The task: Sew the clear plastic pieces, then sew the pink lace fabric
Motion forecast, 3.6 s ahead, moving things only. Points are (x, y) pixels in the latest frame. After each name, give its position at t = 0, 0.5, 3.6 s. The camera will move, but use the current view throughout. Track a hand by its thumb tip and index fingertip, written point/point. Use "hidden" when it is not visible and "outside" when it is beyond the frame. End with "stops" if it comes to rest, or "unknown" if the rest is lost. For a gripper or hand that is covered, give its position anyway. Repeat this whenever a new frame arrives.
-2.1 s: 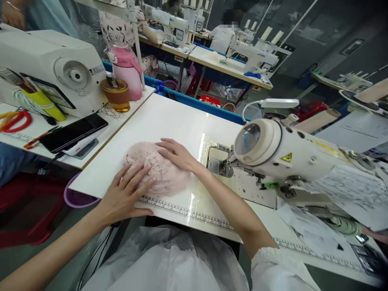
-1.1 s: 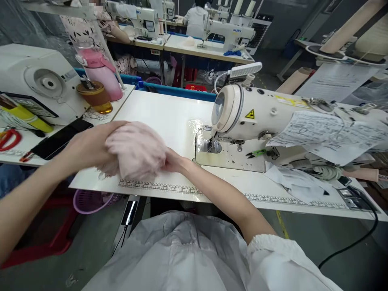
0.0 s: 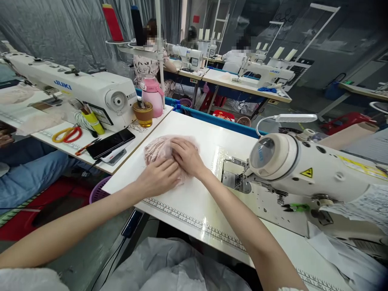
stack of pink lace fabric pieces: (170, 157) (169, 160) (186, 155)
left hand: (180, 179)/(180, 176) (164, 150)/(168, 138) (157, 264)/(157, 253)
right hand: (175, 151)/(166, 145) (172, 144)/(164, 136) (234, 280)/(227, 279)

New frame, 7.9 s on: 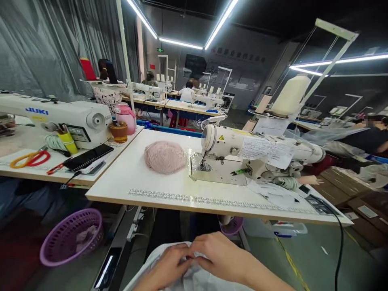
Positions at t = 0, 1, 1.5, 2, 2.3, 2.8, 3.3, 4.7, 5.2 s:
stack of pink lace fabric pieces: (165, 157) (165, 157) (165, 157) (168, 154) (171, 150) (183, 147) stops

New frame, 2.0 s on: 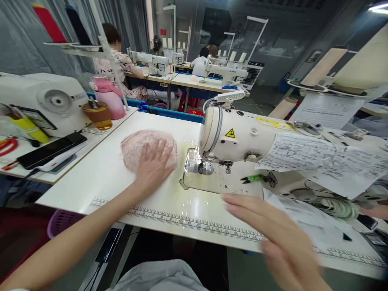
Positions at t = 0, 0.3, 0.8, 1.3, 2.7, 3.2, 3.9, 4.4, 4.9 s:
stack of pink lace fabric pieces: (149, 151) (151, 146) (161, 145) stops
left hand: (173, 164)/(173, 147) (165, 163)/(168, 147) (199, 176)/(197, 168) (200, 166)/(198, 168) (166, 165)/(166, 163) (164, 166)/(164, 165) (168, 151)/(167, 153) (164, 151)/(164, 152) (155, 141)/(154, 142)
right hand: (252, 248)/(230, 218) (214, 193)/(207, 188) (208, 173)/(204, 173) (215, 172)/(209, 171) (211, 163)/(210, 167) unknown

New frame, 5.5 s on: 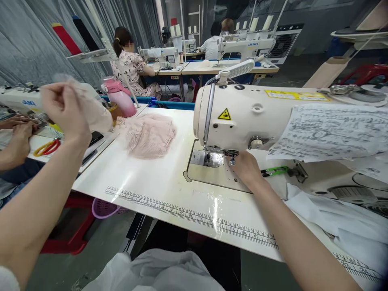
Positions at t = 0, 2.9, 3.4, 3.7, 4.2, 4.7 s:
single pink lace piece: hidden (189, 180) (189, 180) (190, 179) (189, 172) (189, 165)

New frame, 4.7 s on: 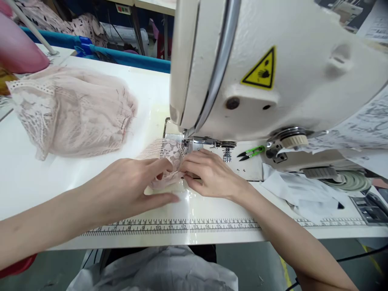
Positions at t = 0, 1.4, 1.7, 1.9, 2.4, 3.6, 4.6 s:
single pink lace piece: (161, 163) (165, 166) (164, 170) (165, 167) (167, 161) (164, 162) (173, 156)
left hand: (172, 187)/(168, 177) (176, 185)/(177, 180) (176, 183)/(176, 185) (176, 177)/(168, 186) (169, 169)/(176, 173) (179, 179)/(185, 154) (176, 174)/(191, 152)

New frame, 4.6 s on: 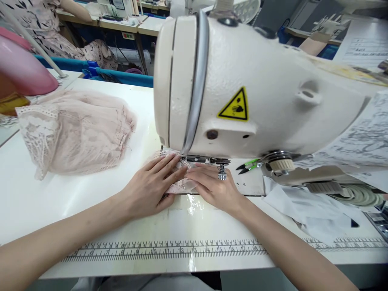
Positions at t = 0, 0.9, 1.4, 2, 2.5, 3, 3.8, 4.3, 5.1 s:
single pink lace piece: (170, 172) (162, 170) (160, 167) (163, 165) (163, 162) (163, 162) (161, 159) stops
left hand: (173, 190)/(187, 167) (165, 183)/(176, 172) (167, 183)/(174, 170) (171, 185)/(182, 169) (173, 180)/(183, 166) (170, 181)/(181, 171) (170, 179)/(181, 175) (163, 173)/(170, 174) (167, 179)/(182, 168)
right hand: (193, 179)/(186, 176) (186, 180)/(177, 182) (190, 177)/(180, 177) (194, 174)/(185, 172) (196, 171)/(187, 167) (194, 174)/(182, 172) (184, 176)/(178, 173) (183, 179)/(177, 182) (184, 180)/(176, 182)

